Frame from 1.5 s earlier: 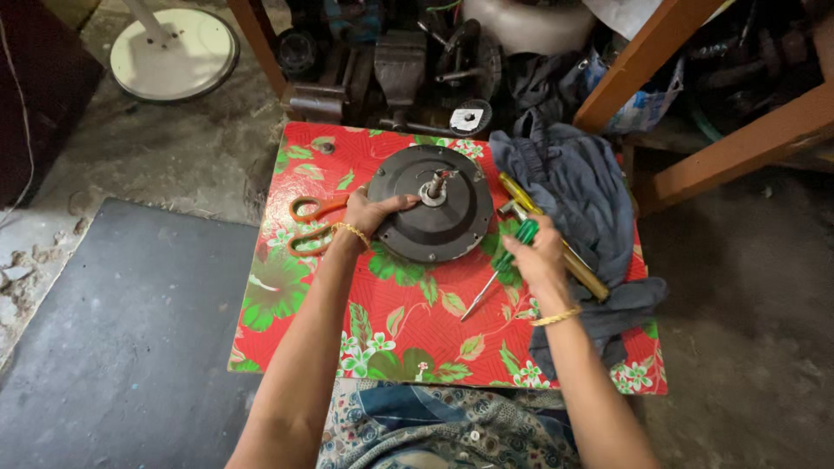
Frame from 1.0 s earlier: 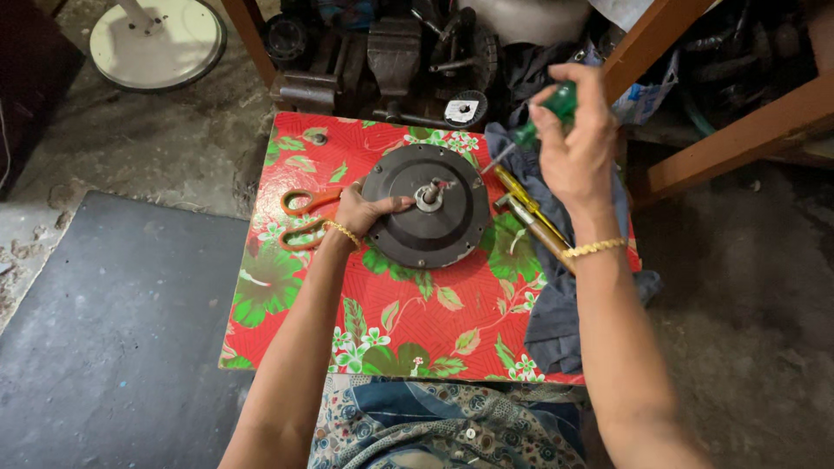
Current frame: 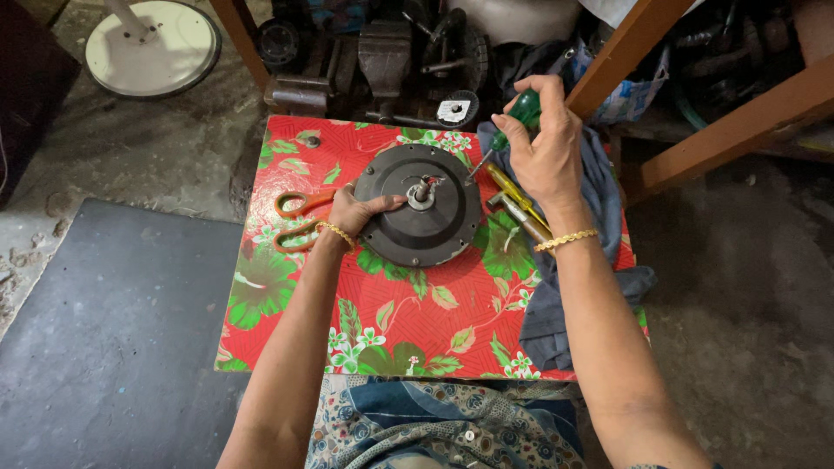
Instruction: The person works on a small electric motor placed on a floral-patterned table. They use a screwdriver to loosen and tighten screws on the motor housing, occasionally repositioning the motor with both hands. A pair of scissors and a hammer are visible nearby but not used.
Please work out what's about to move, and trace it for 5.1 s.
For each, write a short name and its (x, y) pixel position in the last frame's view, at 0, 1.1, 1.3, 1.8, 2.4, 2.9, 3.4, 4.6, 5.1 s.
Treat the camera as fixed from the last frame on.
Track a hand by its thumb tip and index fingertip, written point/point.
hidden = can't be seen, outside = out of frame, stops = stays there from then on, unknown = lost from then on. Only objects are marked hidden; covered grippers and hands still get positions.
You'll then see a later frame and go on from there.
green-handled screwdriver: (502, 139) (501, 141) (501, 141) (497, 143) (484, 145) (489, 145) (493, 141) (387, 144) (385, 142)
right hand: (497, 112)/(521, 90) (486, 113)/(534, 102) (487, 112)/(534, 102) (482, 114)/(531, 95) (477, 113)/(497, 105) (498, 110)/(509, 86) (493, 116)/(523, 93) (387, 137)/(395, 116) (404, 134)/(390, 124)

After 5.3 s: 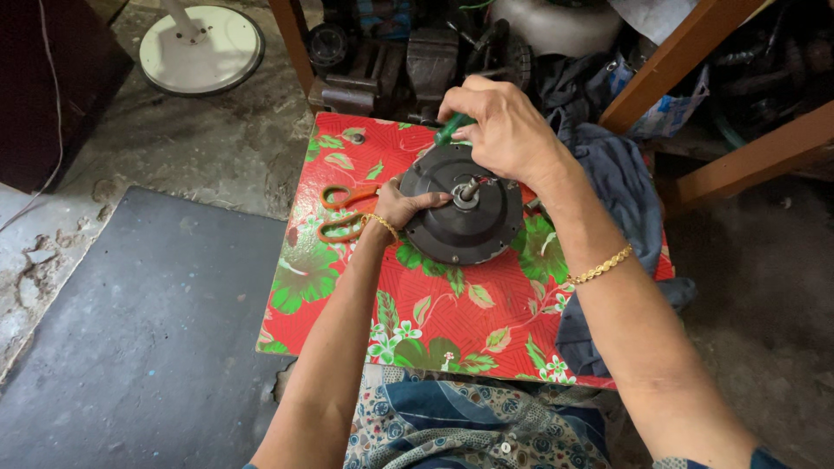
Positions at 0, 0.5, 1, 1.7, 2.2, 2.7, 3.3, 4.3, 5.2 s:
green-handled screwdriver: (443, 137) (445, 137) (442, 135) (441, 134) (441, 136) (437, 135) (431, 122) (434, 124) (425, 130)
right hand: (456, 135)/(449, 116) (462, 136)/(451, 119) (445, 124)/(450, 107) (443, 125)/(450, 109) (443, 125)/(449, 109) (435, 125)/(446, 113) (413, 84)/(445, 72) (426, 90)/(446, 61) (414, 108)/(425, 81)

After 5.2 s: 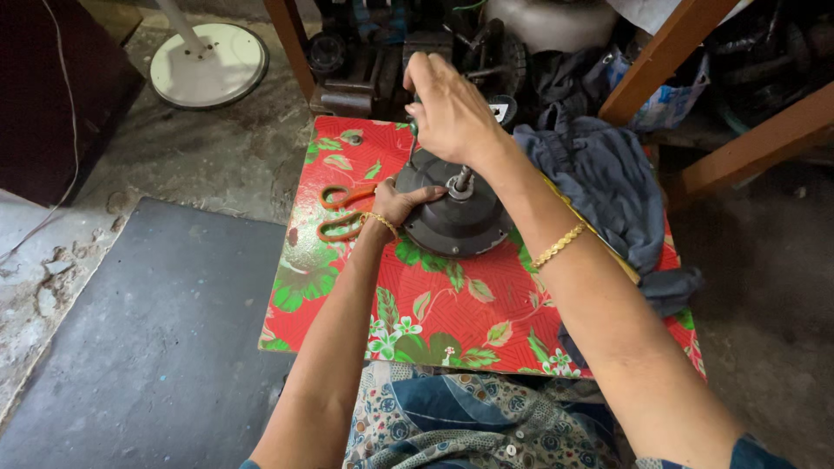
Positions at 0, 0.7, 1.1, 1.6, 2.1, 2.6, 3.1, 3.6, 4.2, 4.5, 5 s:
green-handled screwdriver: (416, 126) (484, 161) (486, 216) (489, 218) (491, 219) (481, 222) stops
left hand: (435, 189)/(413, 178) (439, 186)/(429, 185) (441, 186)/(431, 186) (438, 183)/(419, 183) (439, 185)/(427, 186) (439, 186)/(432, 184) stops
right hand: (404, 105)/(412, 79) (495, 145)/(506, 118) (485, 208)/(491, 183) (503, 213)/(499, 192) (509, 213)/(501, 196) (490, 221)/(484, 206) (456, 205)/(490, 181) (455, 203)/(484, 185) (463, 213)/(473, 195) (450, 209)/(485, 191) (461, 203)/(487, 191)

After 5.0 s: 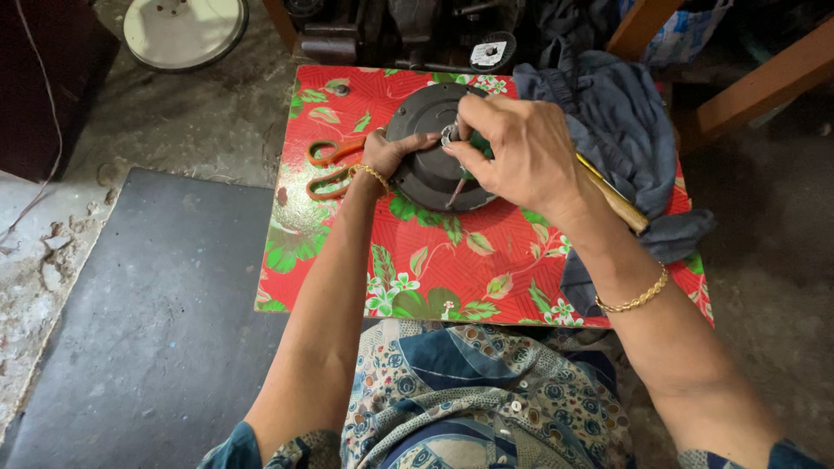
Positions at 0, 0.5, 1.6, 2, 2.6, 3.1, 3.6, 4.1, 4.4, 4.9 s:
green-handled screwdriver: (467, 172) (465, 175) (461, 180) (473, 173) (489, 178) (464, 180) (467, 189) (465, 183) (462, 185) (582, 71)
left hand: (428, 137)/(424, 134) (431, 137)/(428, 134) (429, 141)/(429, 133) (431, 140)/(418, 128) (480, 151)/(469, 111) (481, 146)/(467, 108) (462, 137)/(455, 97) (462, 140)/(454, 96) (464, 137)/(454, 93) (495, 157)/(452, 100)
right hand: (446, 149)/(474, 134) (460, 161)/(468, 130) (447, 163)/(467, 139) (447, 168)/(467, 134) (482, 183)/(499, 155) (445, 175)/(476, 164) (460, 198)/(458, 166) (461, 190)/(470, 168) (443, 198)/(458, 166) (591, 44)/(628, 34)

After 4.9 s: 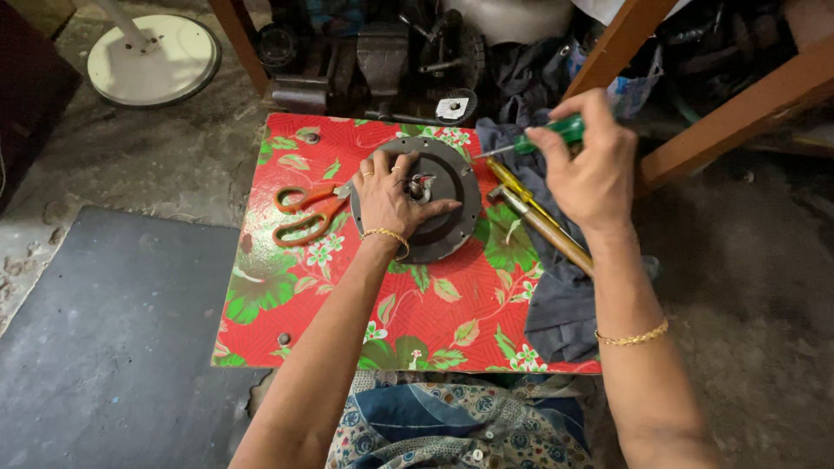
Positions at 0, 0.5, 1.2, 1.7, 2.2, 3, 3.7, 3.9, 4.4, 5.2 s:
green-handled screwdriver: (526, 143) (499, 147) (495, 142) (492, 148) (496, 145) (492, 148) (495, 141) (497, 142) (500, 144) (512, 122)
left hand: (455, 209)/(415, 156) (456, 207)/(414, 153) (457, 209)/(416, 154) (458, 210)/(418, 154) (457, 213)/(426, 154) (450, 202)/(428, 181) (451, 201)/(431, 179) (450, 200)/(431, 177) (451, 200)/(433, 178) (450, 189)/(427, 144)
right hand: (533, 122)/(563, 116) (497, 134)/(519, 114) (492, 127)/(515, 111) (486, 134)/(508, 115) (498, 135)/(507, 115) (481, 125)/(515, 115) (508, 122)/(517, 90) (500, 124)/(515, 107) (501, 125)/(519, 109) (520, 113)/(541, 83)

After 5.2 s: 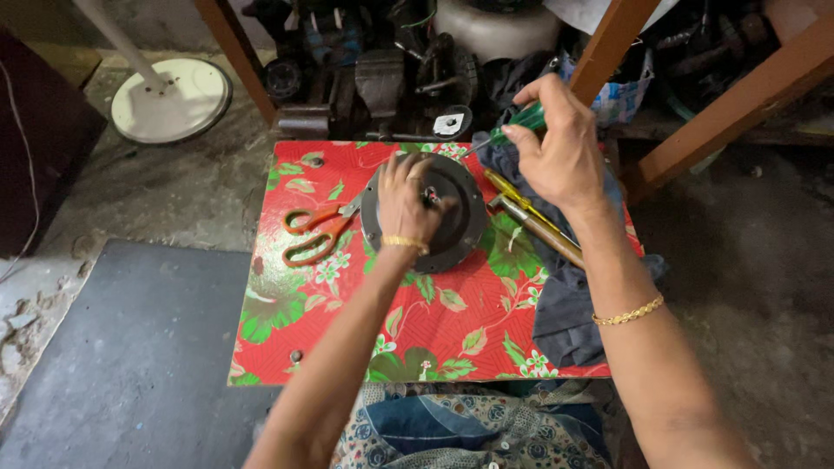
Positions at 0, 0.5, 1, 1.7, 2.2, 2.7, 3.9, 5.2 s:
green-handled screwdriver: (502, 134) (460, 131) (455, 129) (454, 129) (452, 125) (442, 134) (513, 123) (446, 121)
left hand: (450, 201)/(426, 159) (446, 200)/(432, 172) (444, 200)/(432, 173) (444, 200)/(431, 173) (444, 201)/(433, 176) (445, 203)/(436, 177) (431, 211)/(418, 164) (448, 204)/(450, 175)
right hand: (509, 125)/(525, 97) (468, 128)/(472, 104) (463, 121)/(467, 96) (464, 119)/(468, 96) (457, 108)/(460, 90) (435, 101)/(461, 90) (515, 96)/(538, 83) (435, 105)/(451, 84)

